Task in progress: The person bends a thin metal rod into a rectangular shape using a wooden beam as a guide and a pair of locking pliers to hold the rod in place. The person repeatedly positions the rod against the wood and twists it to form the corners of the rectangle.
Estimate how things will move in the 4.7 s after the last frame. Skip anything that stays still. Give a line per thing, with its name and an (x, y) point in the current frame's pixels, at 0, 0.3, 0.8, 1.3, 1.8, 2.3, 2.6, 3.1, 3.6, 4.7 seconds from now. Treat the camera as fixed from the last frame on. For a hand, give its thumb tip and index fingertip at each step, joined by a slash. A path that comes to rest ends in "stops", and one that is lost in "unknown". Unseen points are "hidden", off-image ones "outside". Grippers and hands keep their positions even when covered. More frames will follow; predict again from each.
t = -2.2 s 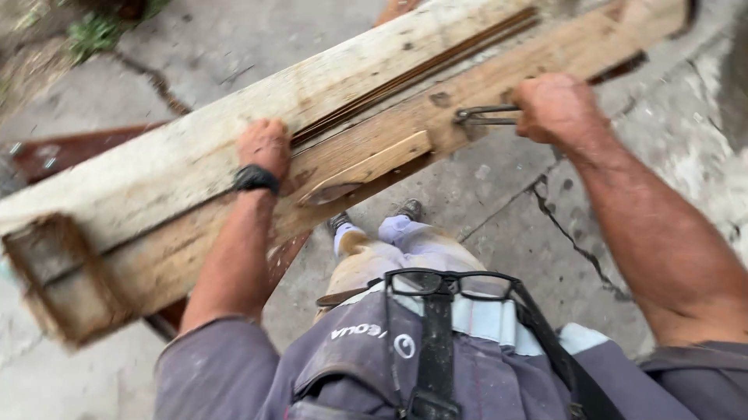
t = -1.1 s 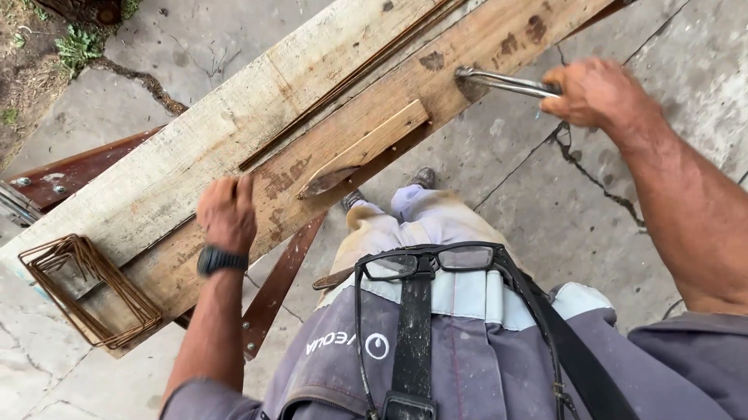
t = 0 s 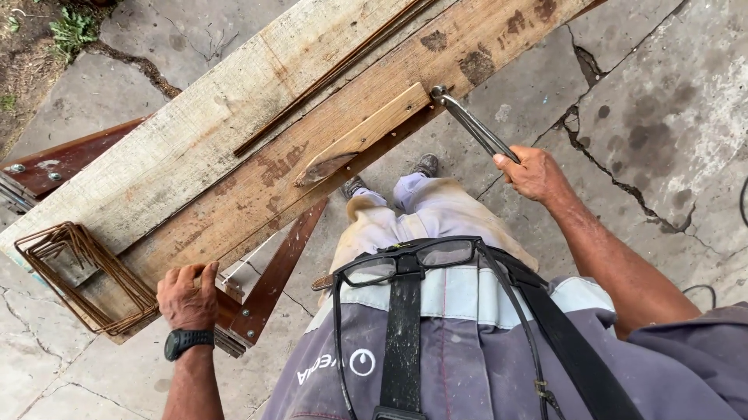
long steel pincers: (477, 128) (479, 132) (539, 89) (512, 103) (506, 93) (484, 132) (459, 163) (428, 172) (440, 171) (465, 110)
thin rusty metal rod: (333, 181) (345, 172) (349, 166) (337, 181) (332, 185) (338, 170) (335, 172) (326, 177) (331, 176) (394, 149)
left hand: (213, 262)/(200, 268) (267, 219)/(253, 213) (310, 195)/(291, 197) (302, 199)/(289, 204) (305, 196)/(290, 205) (307, 190)/(290, 199) (309, 189)/(290, 198) (308, 189)/(290, 199) (306, 192)/(290, 197) (394, 176)/(395, 166)
right hand: (498, 156)/(503, 170) (494, 157)/(494, 170) (539, 107)/(537, 127) (525, 99)/(506, 112) (514, 93)/(523, 110) (506, 165)/(512, 157) (453, 200)/(453, 197) (407, 201)/(409, 199) (426, 197)/(427, 198) (489, 136)/(492, 135)

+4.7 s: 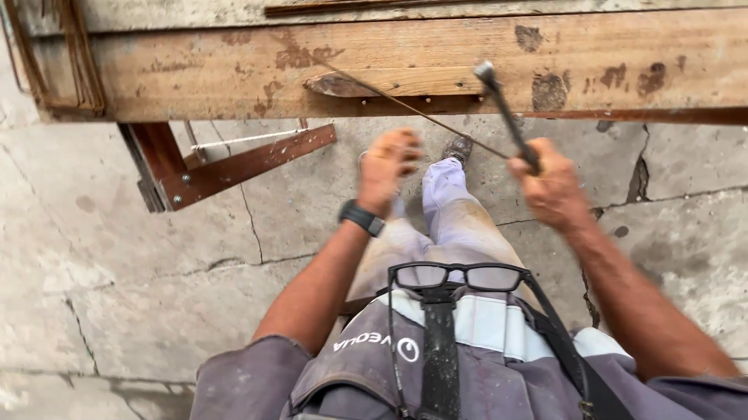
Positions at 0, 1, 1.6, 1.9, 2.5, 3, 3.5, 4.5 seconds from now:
long steel pincers: (510, 120) (578, 70) (568, 139) (567, 133) (532, 154) (477, 174) (449, 168) (457, 172)
thin rusty metal rod: (418, 112) (540, 94) (551, 98) (552, 99) (544, 122) (500, 148) (480, 151) (470, 157)
left hand: (400, 137)/(408, 130) (366, 107)/(362, 121) (362, 106)/(356, 122) (360, 108)/(353, 124) (361, 109)/(353, 123) (362, 107)/(357, 124) stops
right hand: (514, 160)/(517, 163) (599, 101)/(611, 95) (577, 142)/(553, 151) (570, 135)/(551, 146) (529, 192)/(540, 188) (449, 201)/(452, 201) (415, 183)/(417, 185) (439, 183)/(429, 182)

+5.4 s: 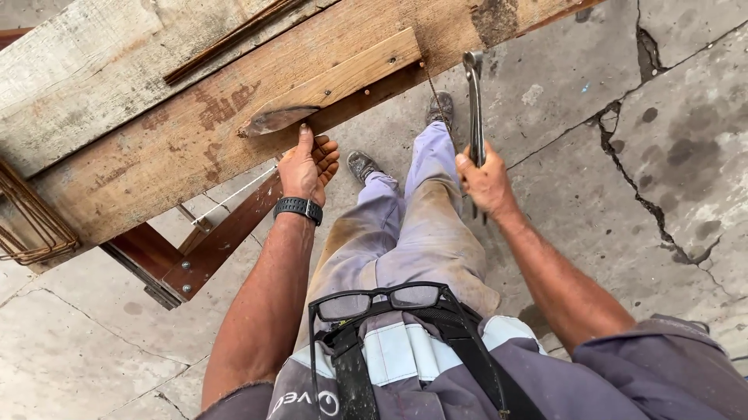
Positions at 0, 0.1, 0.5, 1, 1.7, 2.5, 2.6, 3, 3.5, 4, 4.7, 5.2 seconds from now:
long steel pincers: (476, 131) (474, 138) (495, 79) (461, 23) (462, 14) (520, 79) (517, 74) (512, 63) (504, 90) (459, 142) (419, 151) (410, 150)
thin rusty metal rod: (439, 105) (439, 108) (423, 73) (384, 84) (399, 77) (395, 82) (394, 82) (391, 81) (387, 83) (395, 82) (400, 109) (400, 116)
left hand: (302, 125)/(324, 140) (300, 124)/(324, 141) (312, 170)/(329, 160) (357, 117)/(380, 129) (366, 106)/(382, 127) stops
right hand: (460, 154)/(463, 161) (456, 160)/(457, 169) (487, 129)/(497, 138) (472, 51)/(486, 40) (475, 40)/(495, 18) (552, 77)/(527, 89) (546, 73)/(521, 88) (561, 59)/(550, 87) (556, 129)/(570, 113) (467, 208)/(465, 200) (397, 213)/(397, 207) (380, 209)/(382, 203)

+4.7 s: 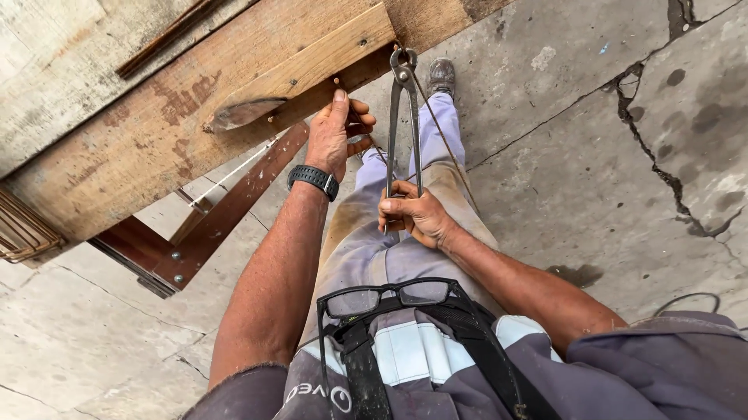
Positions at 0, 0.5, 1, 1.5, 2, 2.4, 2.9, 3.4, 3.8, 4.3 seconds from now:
long steel pincers: (403, 138) (393, 138) (394, 138) (392, 145) (477, 111) (482, 89) (456, 42) outside outside outside
thin rusty metal rod: (380, 93) (379, 101) (383, 100) (386, 113) (398, 128) (402, 126) (359, 130) (344, 115) (339, 116) (346, 110)
left hand: (341, 91)/(363, 109) (340, 91)/(363, 109) (340, 92)/(363, 112) (338, 92)/(366, 121) (343, 95)/(367, 122) (353, 112)/(366, 118) (268, 123)/(281, 110) (270, 137)/(296, 155) (259, 135)/(289, 153) (270, 123)/(304, 135)
right hand: (380, 206)/(381, 198) (362, 202)/(365, 195) (367, 200)/(368, 194) (378, 206)/(360, 191) (458, 170)/(459, 173) (479, 177)/(486, 178) (466, 126)/(477, 128) (426, 12)/(443, 2) (418, 18)/(433, 9) (494, 21)/(513, 27)

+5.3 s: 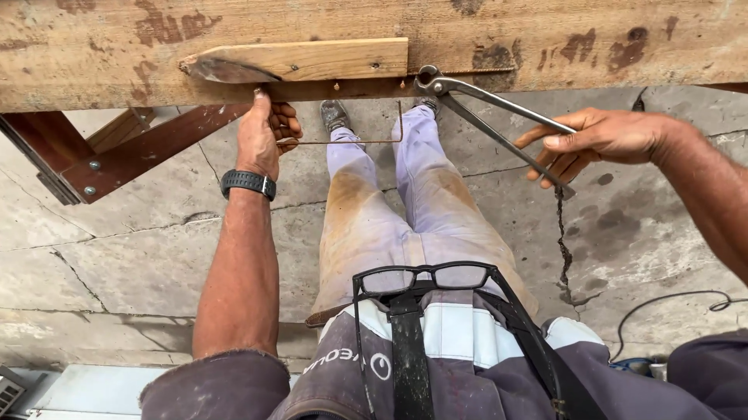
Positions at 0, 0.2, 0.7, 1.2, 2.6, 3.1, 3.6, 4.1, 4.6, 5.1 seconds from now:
long steel pincers: (497, 117) (499, 114) (497, 113) (460, 150) (386, 153) (367, 145) (370, 146) (458, 131) (448, 114) (398, 94)
thin rusty metal rod: (339, 111) (339, 110) (337, 110) (343, 110) (347, 106) (339, 101) (340, 100) (342, 103) (323, 91) (359, 179)
left hand: (257, 90)/(292, 112) (257, 88)/(293, 112) (256, 87)/(292, 111) (258, 87)/(293, 109) (259, 84)/(296, 108) (258, 84)/(297, 107) (258, 84)/(296, 108) (270, 101)/(284, 108) (245, 110)/(258, 116) (312, 138)/(351, 169)
right hand: (547, 146)/(517, 146) (550, 140)/(518, 143) (547, 140)/(519, 145) (469, 217)/(469, 206) (342, 204)/(343, 199) (313, 187)/(316, 184) (327, 191)/(322, 181) (421, 160)/(422, 167) (401, 156)/(415, 143) (418, 163)/(419, 161)

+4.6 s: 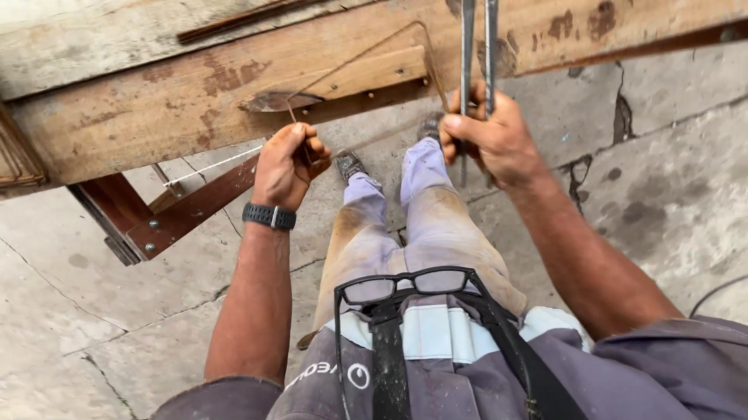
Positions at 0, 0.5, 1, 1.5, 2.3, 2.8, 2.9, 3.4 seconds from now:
long steel pincers: (478, 76) (431, 77) (450, 40) (445, 44) (520, 80) (504, 104) (503, 102) (500, 108)
thin rusty metal rod: (368, 91) (408, 161) (406, 138) stops
left hand: (300, 128)/(310, 132) (362, 134)/(396, 159) (365, 111)/(385, 130) (367, 108)/(382, 134) (367, 106)/(385, 121) stops
right hand: (445, 121)/(453, 111) (458, 131)/(458, 131) (444, 75)/(452, 65) (440, 73)/(448, 66) (548, 103)/(531, 100) (540, 113)/(513, 123) (541, 109)/(514, 120) (530, 140)/(547, 141)

